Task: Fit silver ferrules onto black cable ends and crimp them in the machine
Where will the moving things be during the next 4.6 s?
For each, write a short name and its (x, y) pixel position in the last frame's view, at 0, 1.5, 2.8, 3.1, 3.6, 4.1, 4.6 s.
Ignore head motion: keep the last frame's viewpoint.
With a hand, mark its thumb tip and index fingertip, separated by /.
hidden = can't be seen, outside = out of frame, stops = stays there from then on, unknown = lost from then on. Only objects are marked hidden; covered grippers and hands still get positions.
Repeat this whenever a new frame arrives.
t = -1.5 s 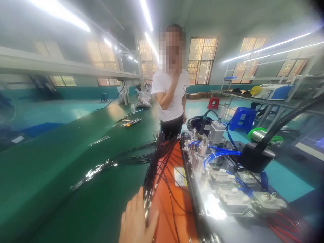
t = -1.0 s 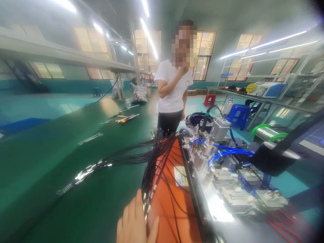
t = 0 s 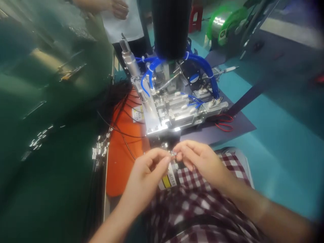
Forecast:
small silver ferrule: (173, 155) (165, 159) (174, 177) (172, 165) (170, 162) (167, 159) (166, 160)
left hand: (171, 158)/(173, 165) (164, 157)/(165, 165) (175, 176)/(174, 185) (170, 165)/(169, 175) (170, 166)/(170, 173) (167, 161)/(166, 169) (166, 161)/(166, 167)
right hand: (178, 149)/(175, 156) (167, 157)/(170, 161) (174, 170)/(176, 178) (174, 156)/(174, 160) (170, 161)/(173, 165) (168, 154)/(170, 164) (166, 159)/(168, 162)

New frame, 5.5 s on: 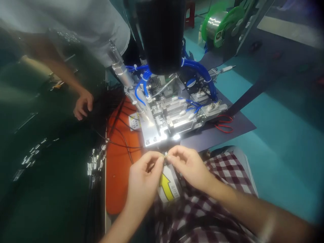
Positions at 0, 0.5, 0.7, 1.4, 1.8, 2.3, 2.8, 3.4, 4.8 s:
left hand: (164, 159)/(165, 162) (166, 158)/(165, 160) (165, 157)/(163, 161) (163, 156)/(162, 162) (163, 157)/(163, 162) (161, 163)/(162, 156) (156, 165)/(164, 158) (155, 165)/(165, 157) (153, 162)/(163, 158)

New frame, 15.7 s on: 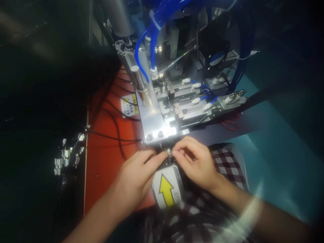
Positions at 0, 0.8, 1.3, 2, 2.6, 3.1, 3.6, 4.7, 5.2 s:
left hand: (155, 163)/(166, 154) (152, 164)/(169, 153) (153, 163)/(169, 154) (151, 164)/(169, 154) (152, 165)/(169, 154) (156, 165)/(169, 156) (158, 170)/(169, 159) (152, 164)/(168, 155) (152, 165)/(167, 155)
right hand: (175, 153)/(174, 155) (178, 148)/(174, 151) (179, 148)/(175, 149) (176, 148)/(175, 151) (176, 150)/(175, 152) (175, 151)/(175, 153) (173, 159)/(175, 160) (175, 149)/(174, 152) (173, 147)/(174, 153)

